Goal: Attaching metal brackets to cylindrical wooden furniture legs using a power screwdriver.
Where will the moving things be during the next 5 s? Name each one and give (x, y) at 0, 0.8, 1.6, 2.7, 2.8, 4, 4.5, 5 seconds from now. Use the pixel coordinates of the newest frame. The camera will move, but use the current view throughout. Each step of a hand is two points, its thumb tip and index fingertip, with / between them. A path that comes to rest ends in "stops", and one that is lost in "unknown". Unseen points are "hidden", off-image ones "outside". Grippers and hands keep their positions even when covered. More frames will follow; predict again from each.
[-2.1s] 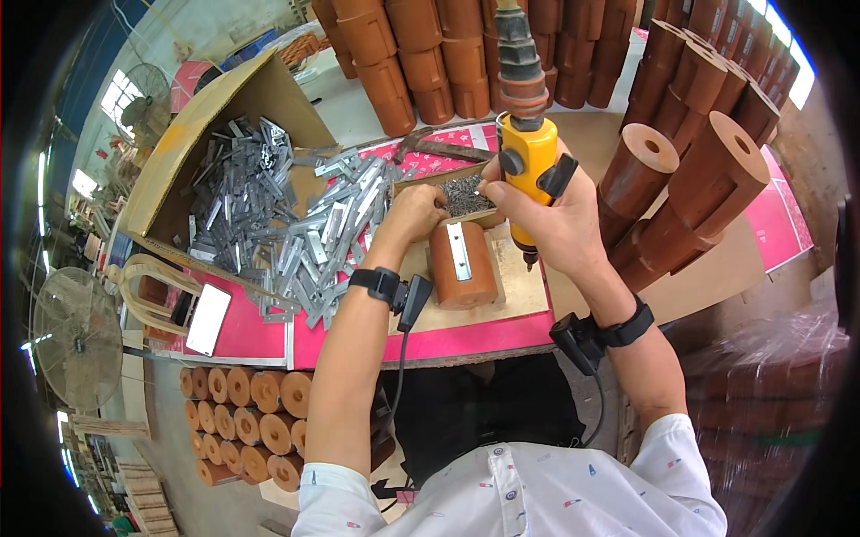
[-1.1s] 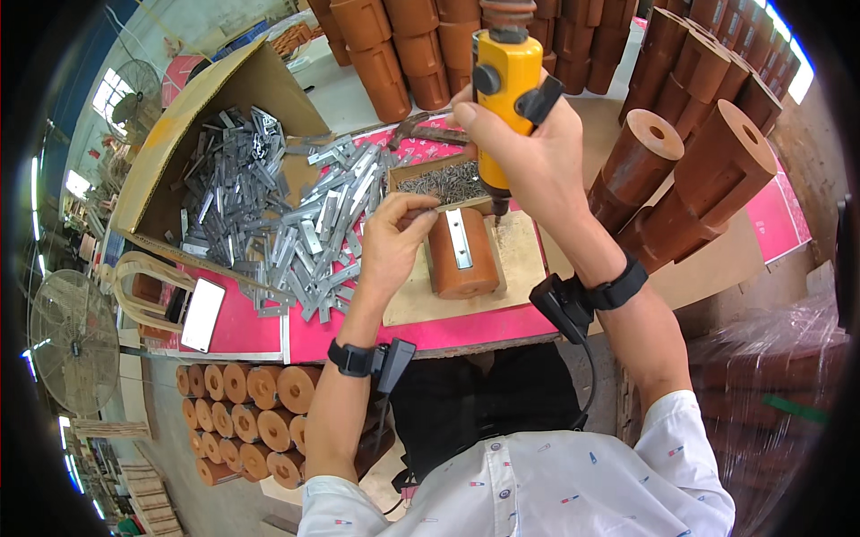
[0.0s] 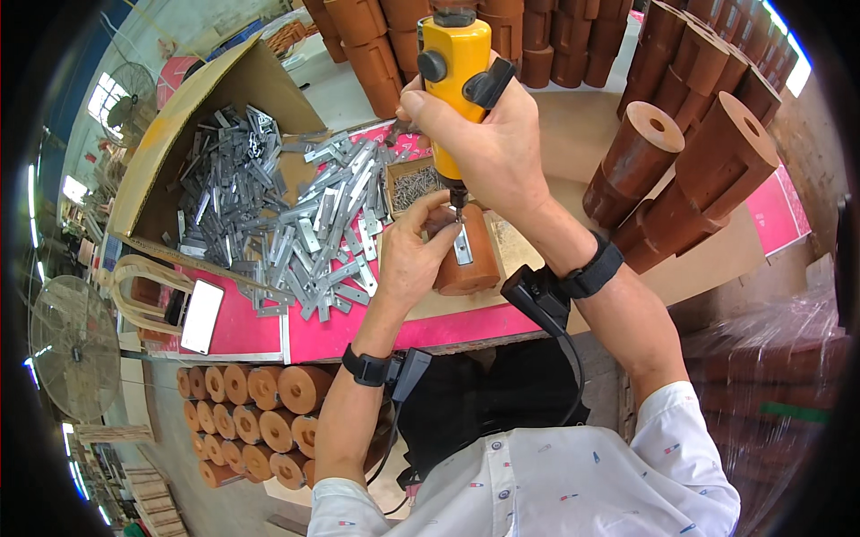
yellow power screwdriver: (454, 81) (438, 82) (436, 94) (447, 99) (446, 100) (437, 103) (432, 99) (470, 94)
small metal screw: hidden hidden hidden hidden hidden hidden (416, 212) (433, 259)
left hand: (456, 227)/(448, 196) (448, 220)/(441, 197) (448, 223)/(443, 203) (478, 291)/(426, 196) (478, 290)/(426, 197) (431, 176)/(432, 171) (406, 212)/(407, 210) (424, 260)/(427, 247)
right hand: (406, 107)/(426, 77) (394, 108)/(419, 64) (396, 123)/(421, 74) (403, 137)/(428, 86) (402, 138)/(427, 86) (398, 139)/(422, 82) (396, 132)/(419, 84) (416, 126)/(431, 95)

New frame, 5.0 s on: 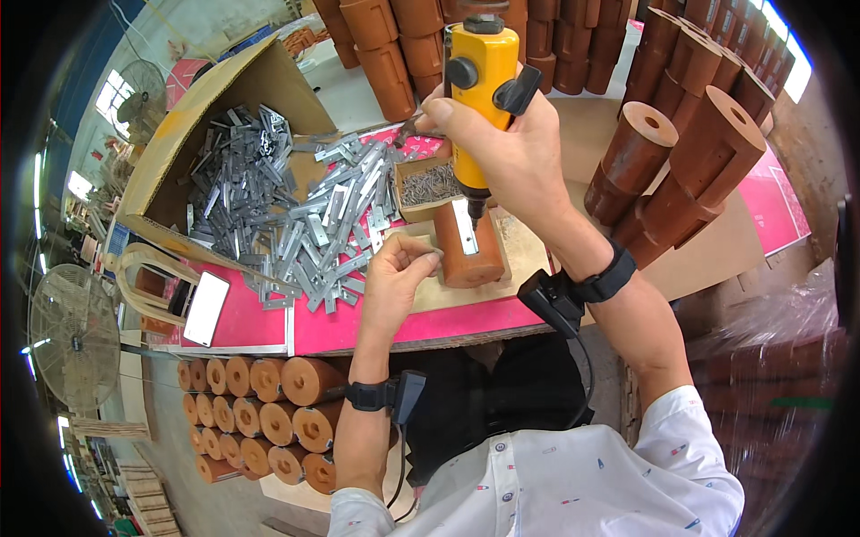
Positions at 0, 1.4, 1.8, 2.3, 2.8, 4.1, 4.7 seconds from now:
yellow power screwdriver: (481, 89) (458, 94) (455, 103) (453, 107) (461, 111) (552, 140) (538, 151)
brown cylindrical wooden leg: (469, 244) (469, 244) (469, 244) (469, 244) (472, 244) (496, 240) (480, 242)
flat silver metal bracket: (465, 227) (465, 227) (465, 227) (465, 227) (465, 227) (466, 204) hidden
small metal screw: (441, 252) (465, 232) (466, 233) (468, 235) (468, 243) hidden hidden
left hand: (433, 253)/(436, 241) (457, 239)/(454, 215) (459, 240)/(456, 219) (466, 252)/(452, 220) (486, 283)/(441, 197) (493, 276)/(488, 194) (462, 286)/(453, 209)
right hand: (432, 115)/(445, 90) (414, 127)/(432, 86) (414, 135)/(434, 87) (412, 143)/(435, 88) (417, 150)/(442, 88) (518, 169)/(531, 118) (509, 181)/(519, 141)

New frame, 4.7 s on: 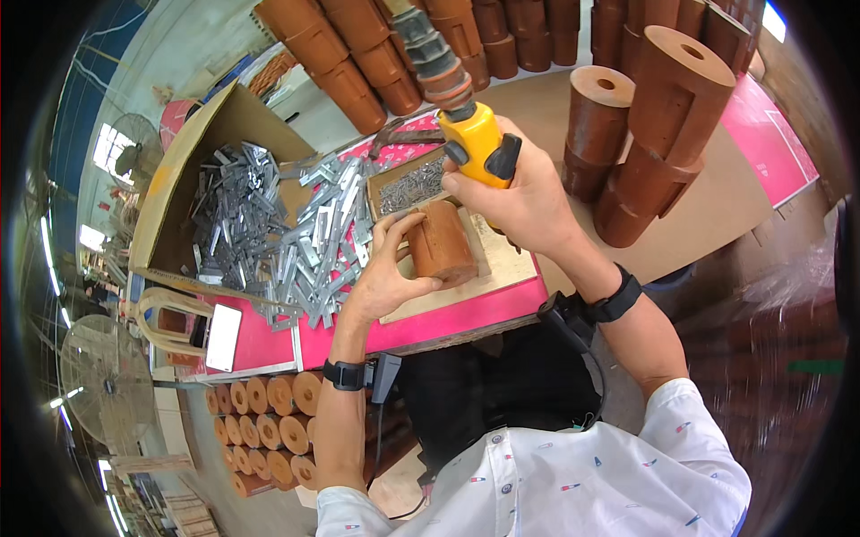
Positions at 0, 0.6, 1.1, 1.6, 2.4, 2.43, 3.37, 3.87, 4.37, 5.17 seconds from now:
yellow power screwdriver: (474, 145) (464, 152) (481, 147) (473, 143) (461, 135) (461, 136) (453, 133) (451, 123) (446, 118) (437, 111)
flat silver metal bracket: hidden hidden (322, 211) (369, 207) (412, 198) (415, 198) (427, 232) stops
left hand: (442, 287)/(423, 213) (443, 279)/(416, 211) (342, 230)/(332, 227) (370, 218)/(358, 207) (416, 184)/(413, 167) (418, 184)/(415, 168) (442, 242)/(426, 201) (410, 202)/(402, 178) (426, 199)/(427, 195) (409, 189)/(403, 191)
right hand: (448, 181)/(454, 138) (432, 183)/(436, 140) (448, 177)/(449, 135) (440, 175)/(441, 130) (425, 168)/(428, 126) (425, 168)/(428, 126) (418, 168)/(425, 131) (417, 158)/(422, 121) unknown

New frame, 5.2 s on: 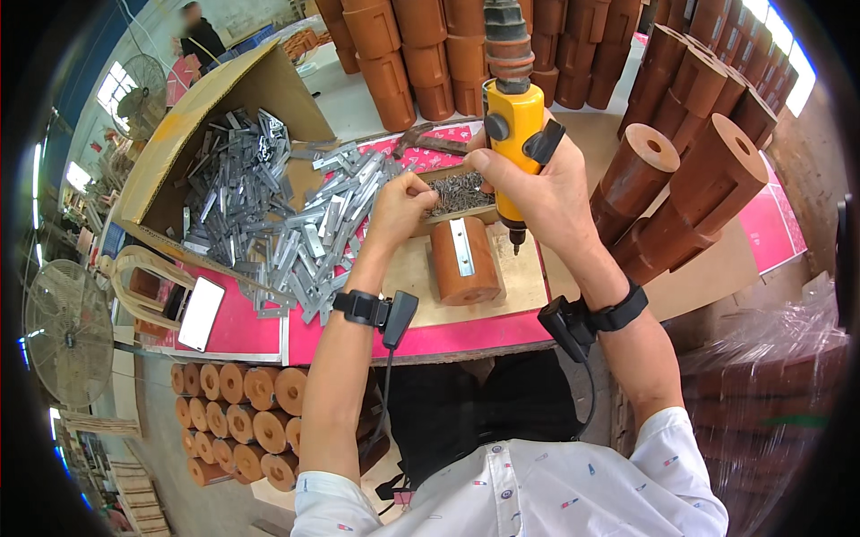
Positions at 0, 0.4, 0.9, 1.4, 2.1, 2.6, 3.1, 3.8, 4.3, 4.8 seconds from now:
yellow power screwdriver: (513, 134) (504, 130) (480, 117) (463, 101) (458, 107) (453, 101) (443, 106) stops
small metal screw: hidden (427, 233) (444, 251) (452, 247) (458, 244) (456, 229) stops
left hand: (433, 198)/(426, 198) (421, 234)/(418, 236) (434, 257)/(438, 240) (451, 255)/(443, 222) (456, 250)/(449, 222) (453, 237)/(445, 210) (451, 236)/(445, 215) stops
right hand: (472, 157)/(485, 128) (464, 155)/(475, 127) (436, 146)/(449, 120) (412, 127)/(431, 105) (412, 135)/(426, 104) (408, 127)/(426, 91) (405, 134)/(428, 92) stops

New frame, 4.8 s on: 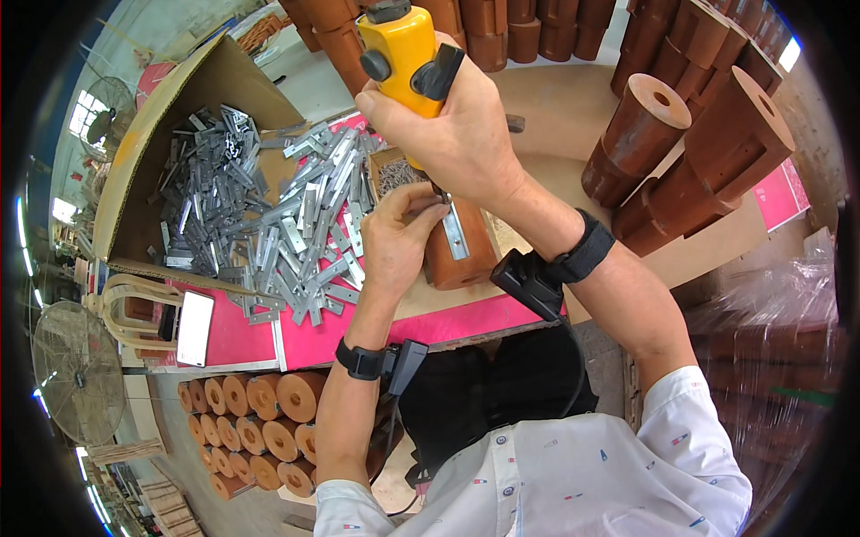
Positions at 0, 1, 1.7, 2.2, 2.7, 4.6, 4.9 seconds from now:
yellow power screwdriver: (400, 67) (403, 70) (399, 76) (395, 78) (413, 85) (482, 59) (461, 64)
small metal screw: hidden hidden hidden hidden hidden (408, 214) (432, 231)
left hand: (442, 209)/(437, 193) (441, 210)/(434, 194) (480, 284)/(410, 192) (480, 281)/(412, 189) (477, 278)/(414, 185) (397, 214)/(406, 202) (425, 239)/(425, 222)
right hand: (361, 111)/(388, 54) (362, 115)/(389, 53) (360, 128)/(383, 56) (359, 130)/(381, 59) (369, 134)/(393, 68) (419, 88)/(435, 60) (398, 102)/(415, 72)

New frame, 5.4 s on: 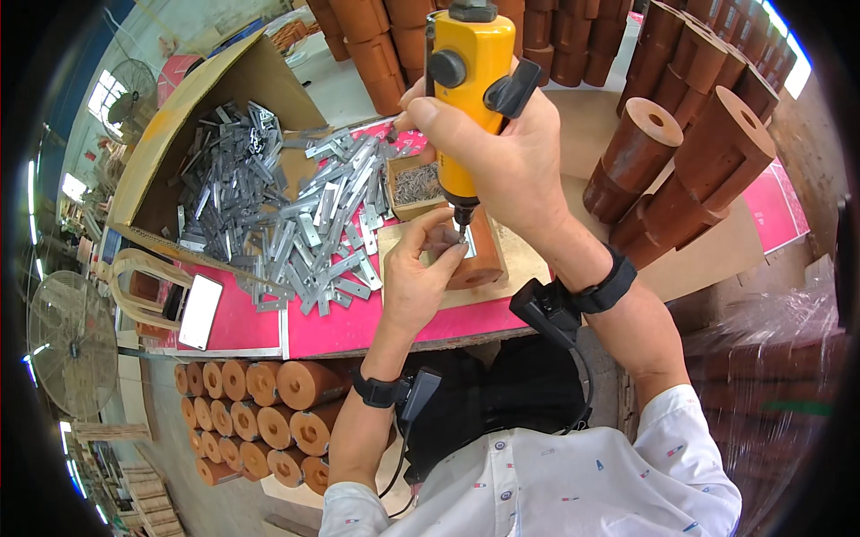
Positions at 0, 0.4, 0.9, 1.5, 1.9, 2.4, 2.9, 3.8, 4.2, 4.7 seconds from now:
yellow power screwdriver: (470, 86) (463, 92) (454, 96) (444, 103) (445, 107) (456, 110) (458, 115) (527, 115) (555, 164) (558, 175)
brown cylindrical wooden leg: (474, 250) (474, 250) (474, 250) (474, 250) (474, 250) (465, 244) (467, 244) (497, 250) (509, 248) (492, 244)
left hand: (461, 248)/(450, 214) (459, 247)/(449, 213) (458, 247)/(451, 222) (457, 248)/(450, 229) (458, 256)/(447, 226) (480, 287)/(427, 201) (480, 286)/(429, 201) (465, 286)/(443, 193) (475, 279)/(476, 204) (459, 283)/(427, 202)
right hand: (411, 115)/(429, 88) (409, 125)/(427, 92) (402, 135)/(423, 86) (400, 143)/(423, 84) (399, 151)/(426, 84) (406, 156)/(430, 88) (409, 159)/(434, 95) (496, 165)/(506, 96) (529, 196)/(546, 141) (527, 206)/(536, 157)

